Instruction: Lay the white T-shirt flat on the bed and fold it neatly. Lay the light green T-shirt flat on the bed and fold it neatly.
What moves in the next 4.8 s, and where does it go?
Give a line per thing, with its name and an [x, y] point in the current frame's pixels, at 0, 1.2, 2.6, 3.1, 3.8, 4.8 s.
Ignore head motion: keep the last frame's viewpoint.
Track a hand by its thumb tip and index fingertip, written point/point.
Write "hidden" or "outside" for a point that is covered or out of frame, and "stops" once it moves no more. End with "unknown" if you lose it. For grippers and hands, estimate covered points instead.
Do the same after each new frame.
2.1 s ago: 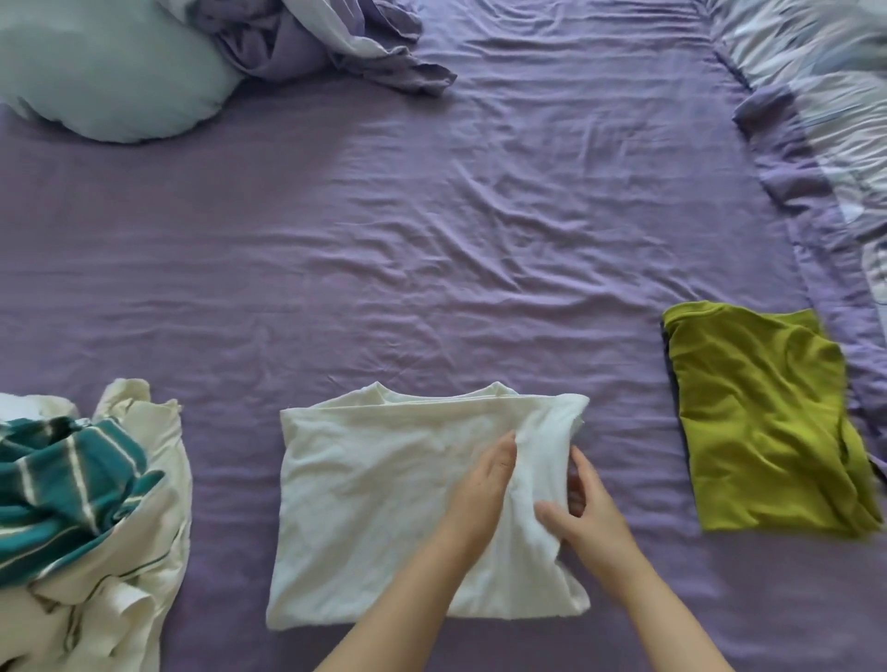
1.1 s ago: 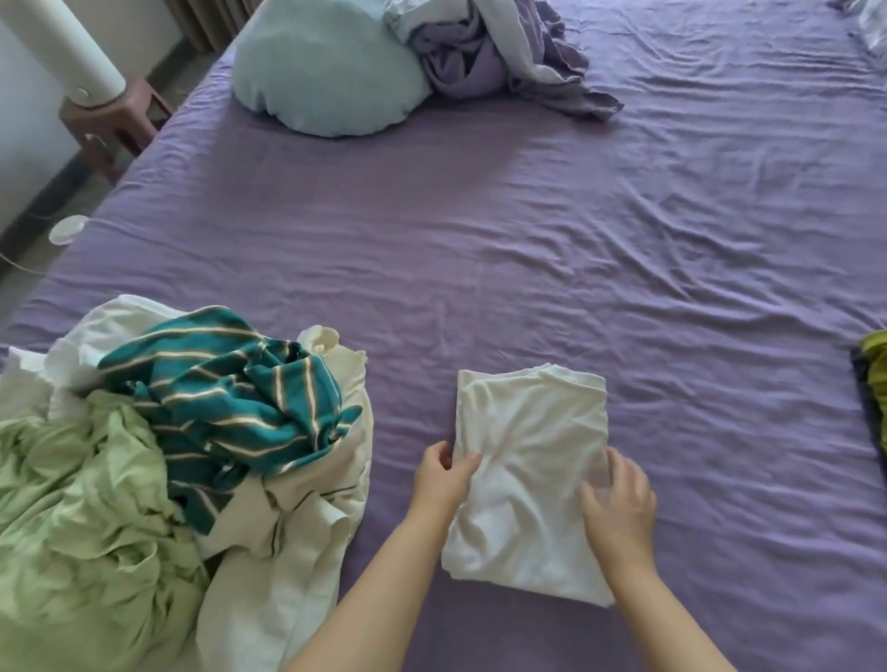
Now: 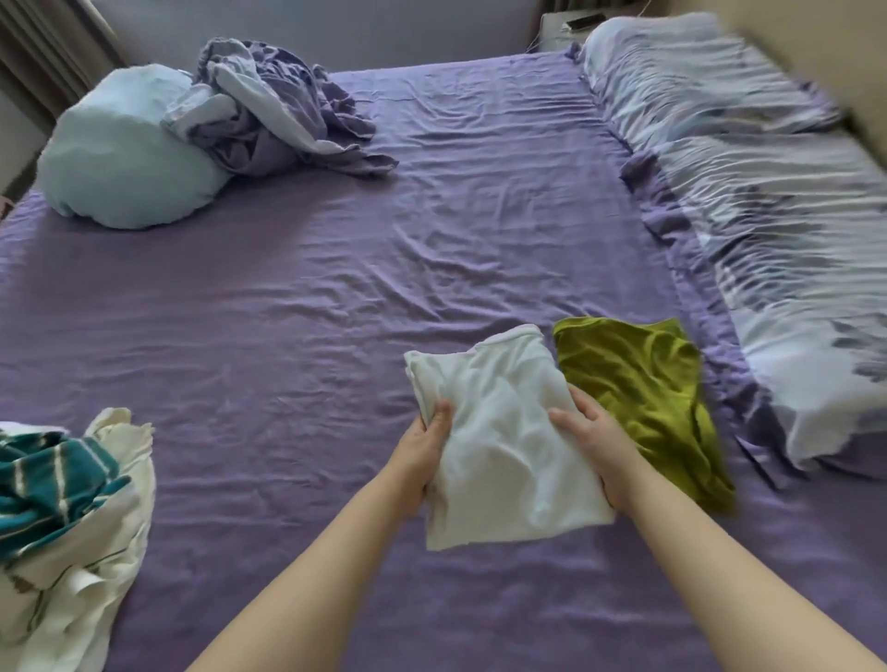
white T-shirt: [502, 441] [726, 417] hidden hidden hidden hidden
left hand: [449, 398]/[456, 400] [559, 502]/[541, 484] outside outside outside unknown
right hand: [545, 412]/[534, 385] [624, 487]/[612, 448] outside outside outside unknown

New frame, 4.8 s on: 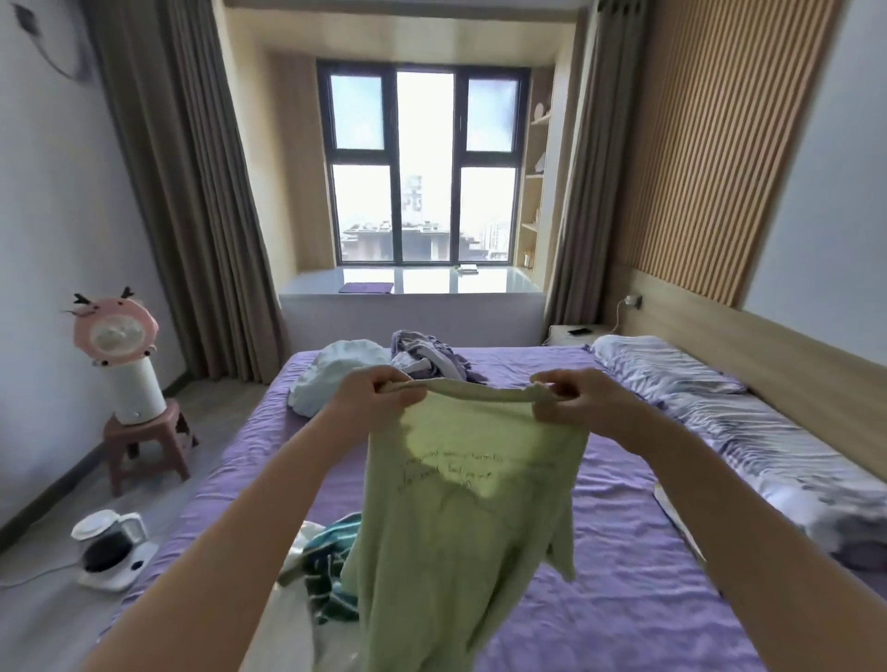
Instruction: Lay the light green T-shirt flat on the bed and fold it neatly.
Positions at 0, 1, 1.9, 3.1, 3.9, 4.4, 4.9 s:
light green T-shirt: [464, 513] [619, 597] [655, 498] [649, 479] [622, 503] [643, 516] [647, 500]
left hand: [426, 393]/[416, 393] [510, 430]/[507, 415] [654, 368]/[621, 380] [645, 365]/[648, 386] [547, 350]/[558, 357] [661, 380]/[647, 402] [673, 365]/[676, 368]
right hand: [532, 412]/[527, 400] [720, 488]/[729, 495] [704, 388]/[697, 386] [649, 390]/[647, 379] [699, 442]/[688, 446] [696, 388]/[700, 388] [677, 426]/[683, 423]

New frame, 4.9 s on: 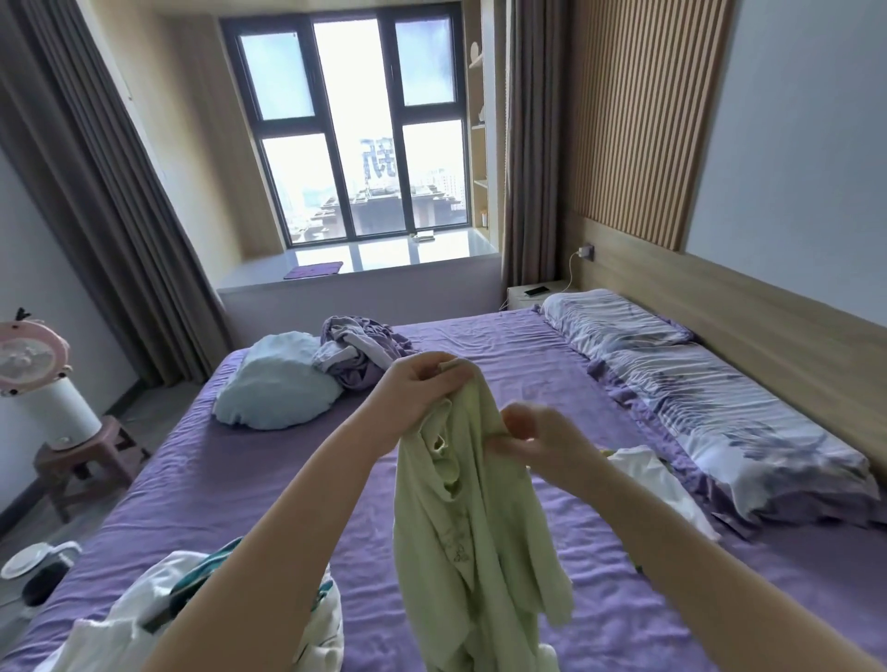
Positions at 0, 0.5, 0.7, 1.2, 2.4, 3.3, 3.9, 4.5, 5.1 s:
light green T-shirt: [474, 527] [461, 519] [456, 520] [445, 532] [493, 559] [529, 550] [523, 531] [503, 601] outside
left hand: [468, 372]/[472, 375] [428, 368]/[433, 371] [418, 383]/[424, 377] [398, 386]/[405, 369] [445, 487]/[428, 498] [442, 387]/[437, 393] [353, 362]/[353, 369] [294, 385]/[301, 410] [394, 559]/[391, 581]
right hand: [484, 445]/[492, 439] [491, 420]/[486, 425] [489, 421]/[488, 412] [511, 369]/[542, 369] [503, 391]/[494, 393] [554, 438]/[551, 400] [637, 353]/[633, 355] [666, 356]/[672, 360] [567, 542]/[578, 549]

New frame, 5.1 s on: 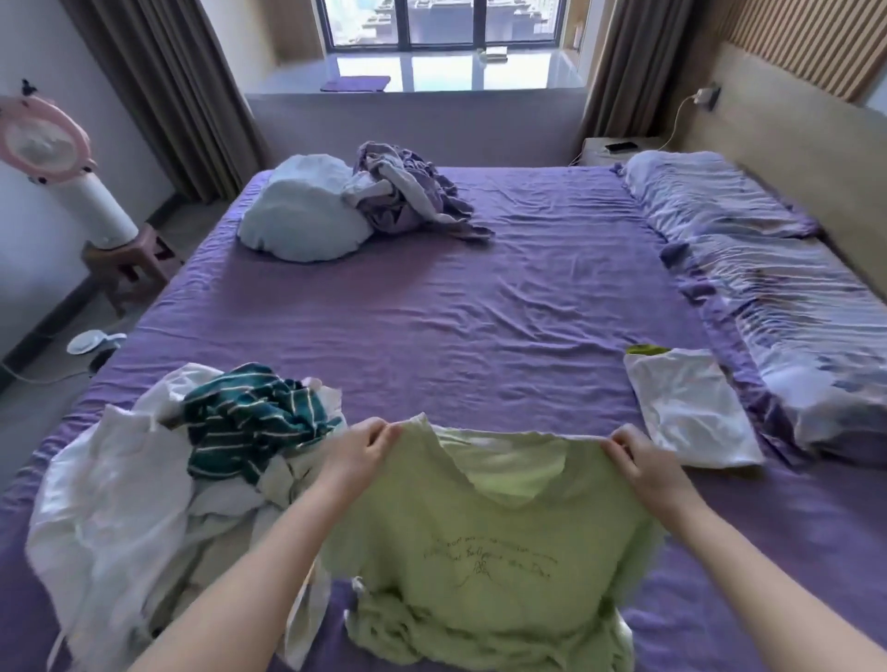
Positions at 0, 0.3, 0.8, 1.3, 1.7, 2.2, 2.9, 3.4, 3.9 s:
light green T-shirt: [488, 554] [490, 533] [488, 471] [481, 439] [485, 446] [503, 439] [512, 438] [508, 447] [521, 428]
left hand: [396, 424]/[390, 443] [402, 452]/[402, 463] [417, 389]/[419, 396] [413, 361]/[412, 366] [514, 415]/[527, 396] [518, 369]/[520, 370] [566, 403]/[585, 391] [573, 397]/[572, 397] [578, 383]/[579, 380]
right hand: [599, 446]/[610, 456] [556, 458]/[564, 466] [558, 391]/[563, 399] [538, 357]/[541, 365] [570, 416]/[574, 408] [621, 429]/[626, 421] [614, 454]/[610, 442] [604, 451]/[619, 448] [691, 423]/[692, 415]

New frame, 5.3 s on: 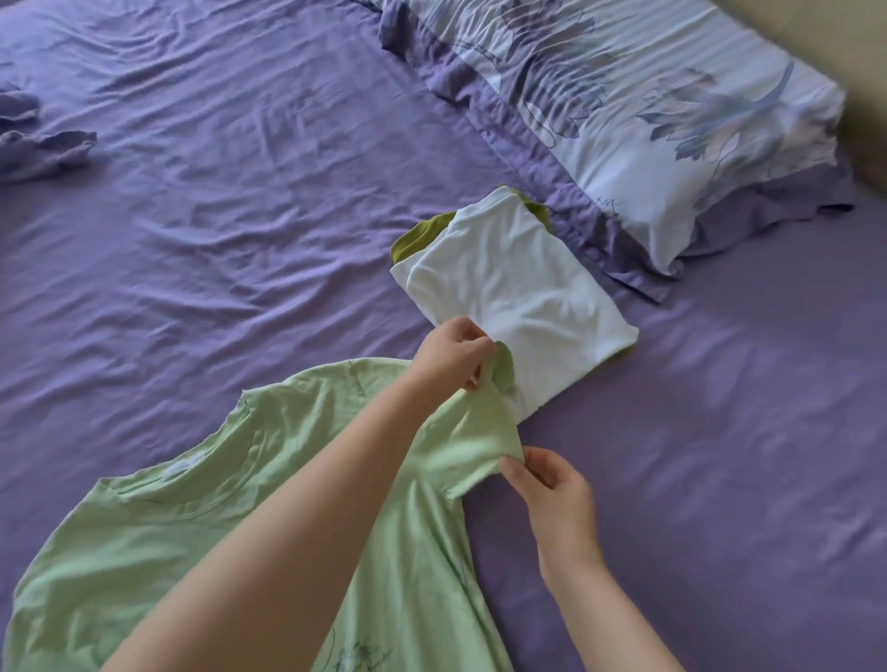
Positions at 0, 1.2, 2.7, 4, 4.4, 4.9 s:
light green T-shirt: [291, 554] [276, 579] [283, 570] [145, 652] outside outside
left hand: [488, 346]/[488, 349] [449, 356]/[457, 339] [235, 514]/[242, 462] outside outside outside
right hand: [500, 458]/[505, 450] [525, 438]/[543, 433] [287, 479]/[273, 439] outside outside outside

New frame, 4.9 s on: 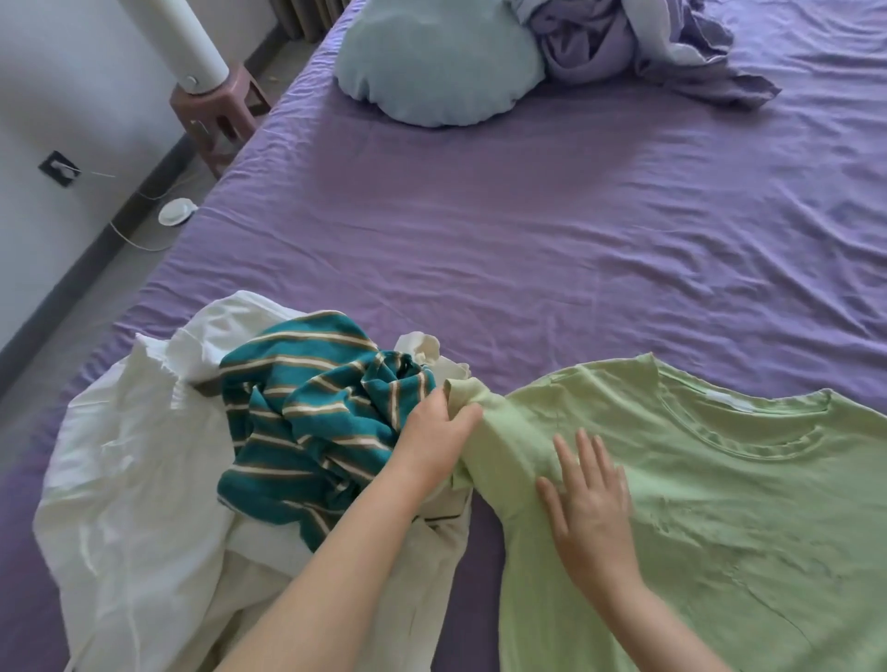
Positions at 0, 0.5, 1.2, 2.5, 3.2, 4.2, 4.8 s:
light green T-shirt: [707, 540] [700, 535] [693, 525] [697, 571] [705, 560] outside outside
left hand: [477, 402]/[475, 402] [481, 383]/[475, 397] [475, 417]/[472, 408] [473, 487]/[459, 496] [520, 532]/[534, 520] outside outside
right hand: [541, 482]/[556, 438] [560, 387]/[551, 375] [516, 392]/[513, 368] [515, 345]/[510, 349] [569, 487]/[548, 453] outside outside

